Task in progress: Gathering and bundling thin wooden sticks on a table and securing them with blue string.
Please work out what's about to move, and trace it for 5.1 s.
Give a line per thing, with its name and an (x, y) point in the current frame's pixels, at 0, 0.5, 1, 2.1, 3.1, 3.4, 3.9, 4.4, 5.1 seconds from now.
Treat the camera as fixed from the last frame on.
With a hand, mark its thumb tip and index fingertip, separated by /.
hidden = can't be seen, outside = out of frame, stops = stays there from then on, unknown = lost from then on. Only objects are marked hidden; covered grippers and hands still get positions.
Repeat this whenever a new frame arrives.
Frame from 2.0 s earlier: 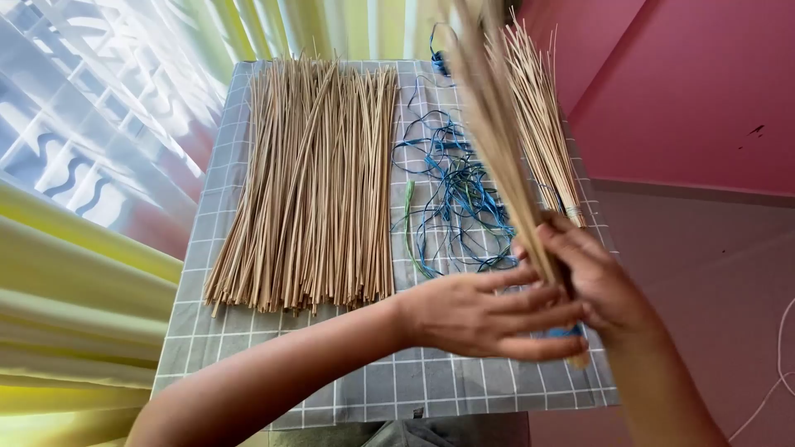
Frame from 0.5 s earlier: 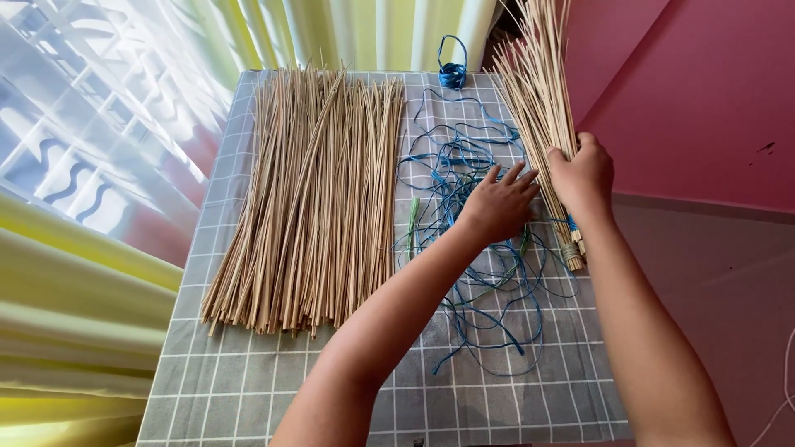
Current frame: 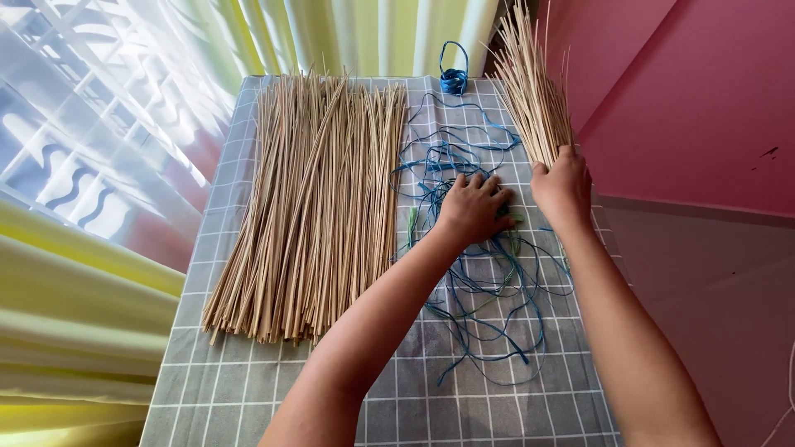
stick bundle tied with blue string: (542, 127) (541, 128) (535, 114) (520, 134) (522, 167) stops
tangle of blue string: (466, 211) (461, 215) (456, 215) (459, 217) (451, 220) (452, 217) (456, 217) (466, 218) (466, 218)
left hand: (516, 220)/(511, 195) (507, 213)/(489, 197) (497, 154)/(513, 125) (467, 160)/(474, 160) (374, 212)/(400, 208) (357, 233)/(390, 219) (361, 227)/(399, 216) (370, 220)/(374, 217) (362, 227)/(360, 211)
right hand: (540, 164)/(558, 154) (531, 167)/(548, 152) (539, 152)/(560, 136) (529, 187)/(539, 164) (416, 246)/(414, 215) (406, 235)/(408, 214) (415, 225)/(409, 208) (412, 204)/(409, 200) (376, 225)/(371, 218)

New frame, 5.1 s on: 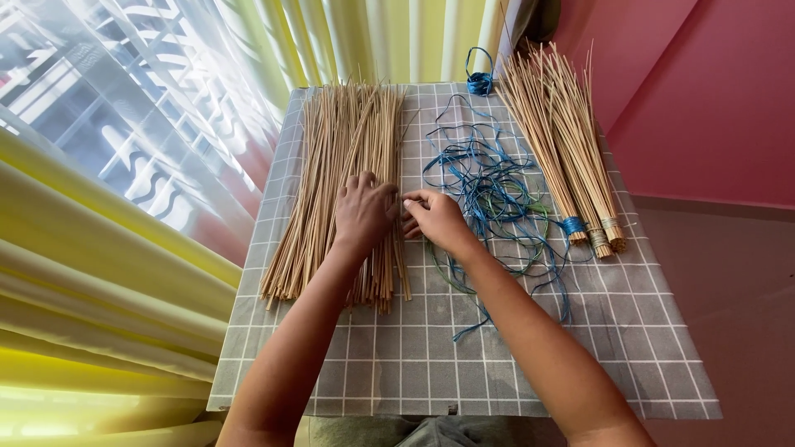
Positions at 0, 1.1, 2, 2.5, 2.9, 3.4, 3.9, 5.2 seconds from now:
untied bunch of thin sticks: hidden (380, 170) (423, 148) (409, 153) (401, 155) (453, 141) (457, 142) (436, 145)
left hand: (395, 206)/(394, 193) (382, 176)/(374, 166) (374, 215)/(362, 222) (395, 190)/(396, 195) (404, 185)/(403, 188) (418, 218)/(406, 212) (410, 211)/(399, 219) (371, 209)/(363, 212)
right hand: (408, 201)/(403, 197) (391, 228)/(381, 238) (436, 188)/(423, 192) (416, 197)/(410, 204) (407, 205)/(414, 220) (442, 182)/(436, 194) (453, 182)/(443, 193) (432, 193)/(424, 203)

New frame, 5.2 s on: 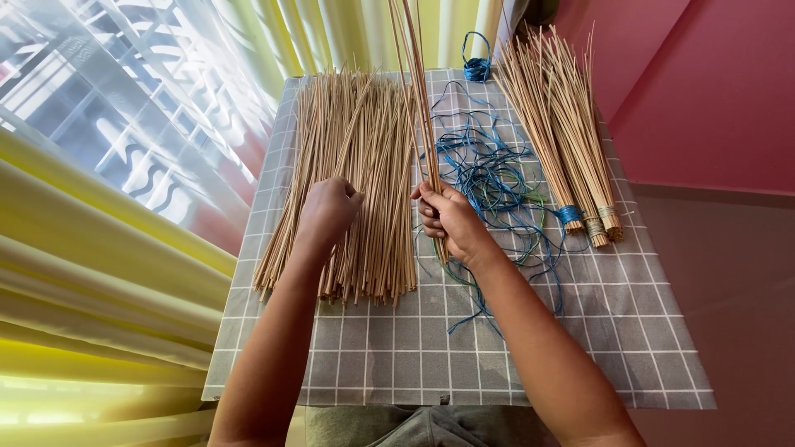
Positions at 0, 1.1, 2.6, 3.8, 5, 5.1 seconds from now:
untied bunch of thin sticks: (426, 133) (429, 135) (405, 145) (397, 121) (429, 135) (419, 137)
left hand: (362, 199)/(355, 203) (402, 193)/(401, 209) (390, 158)/(389, 159) (397, 115)/(415, 131) (371, 200)/(370, 207) (387, 207)/(388, 215)
right hand: (422, 182)/(415, 192) (419, 183)/(412, 191) (405, 188)/(399, 207) (438, 167)/(393, 189) (420, 181)/(411, 189) (411, 185)/(402, 193)

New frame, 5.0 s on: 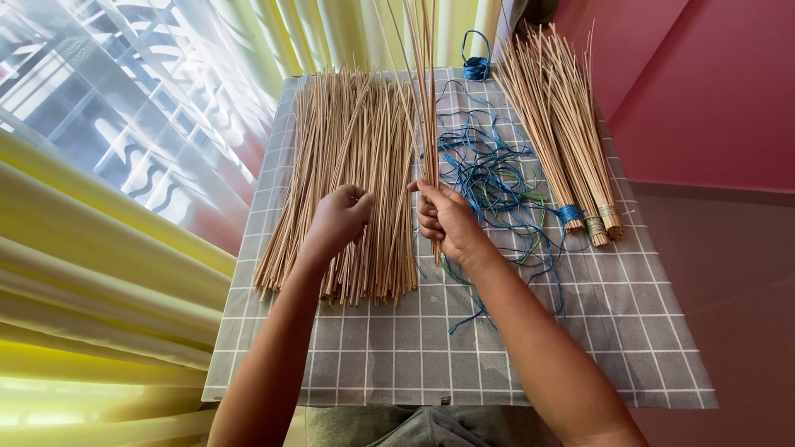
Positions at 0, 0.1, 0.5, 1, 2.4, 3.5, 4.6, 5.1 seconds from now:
untied bunch of thin sticks: (429, 134) (419, 136) (430, 133) (428, 133) (462, 133) (441, 134) stops
left hand: (371, 200)/(370, 206) (387, 207)/(388, 215) (361, 182)/(356, 185) (363, 172)/(349, 177) (391, 179)/(383, 187) (370, 166)/(371, 175) (388, 196)/(377, 196) (372, 158)/(372, 163)
right hand: (420, 180)/(411, 188) (411, 184)/(401, 193) (419, 184)/(413, 199) (419, 182)/(417, 198) (441, 171)/(431, 184) (428, 179)/(419, 189) stops

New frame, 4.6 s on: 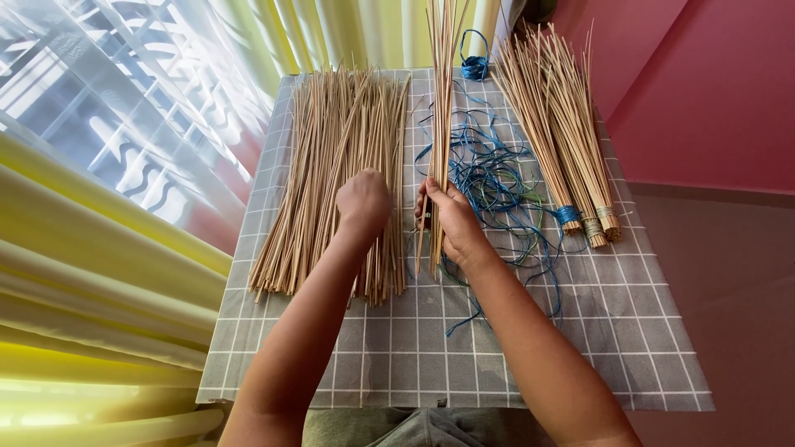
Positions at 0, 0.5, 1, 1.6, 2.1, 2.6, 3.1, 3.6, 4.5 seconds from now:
untied bunch of thin sticks: (441, 137) (438, 136) (428, 138) (438, 140) (406, 146) (400, 139) (444, 139) (451, 139) (437, 140)
left hand: (385, 197)/(374, 197) (369, 159)/(370, 164) (397, 158)/(397, 173) (377, 184)/(368, 200) (392, 171)/(393, 177) (398, 166)/(396, 173) (404, 208)/(391, 206) (396, 200)/(382, 203) (406, 196)/(407, 198)
right hand: (428, 176)/(422, 190) (424, 179)/(417, 191) (420, 180)/(411, 190) (433, 173)/(419, 187) (402, 187)/(399, 198) (398, 196)/(405, 197) (427, 183)/(426, 183) (436, 181)/(430, 181) (417, 177)/(421, 196)

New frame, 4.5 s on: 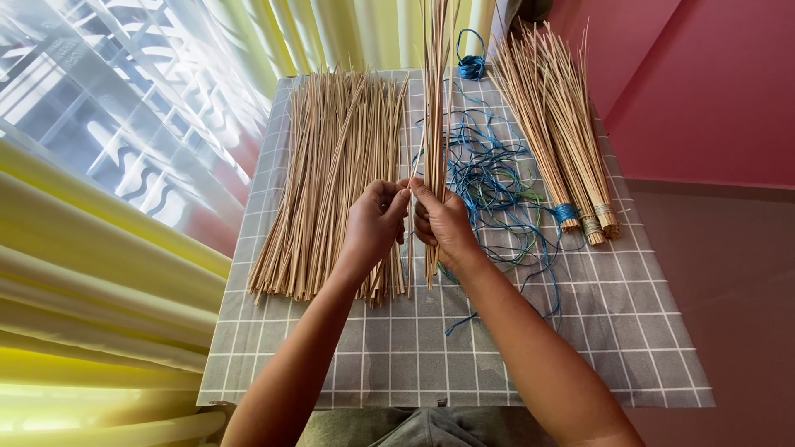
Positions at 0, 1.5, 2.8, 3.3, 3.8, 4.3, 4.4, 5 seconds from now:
left hand: (403, 195)/(404, 197) (391, 175)/(386, 180) (379, 177)/(371, 184) (366, 206)/(348, 208) (359, 198)/(349, 207) (410, 167)/(410, 172) (406, 169)/(406, 172) (329, 189)/(317, 195)
right hand: (413, 176)/(418, 195) (419, 180)/(414, 196) (411, 184)/(407, 196) (415, 184)/(412, 194) (421, 180)/(414, 191) (407, 183)/(404, 187) stops

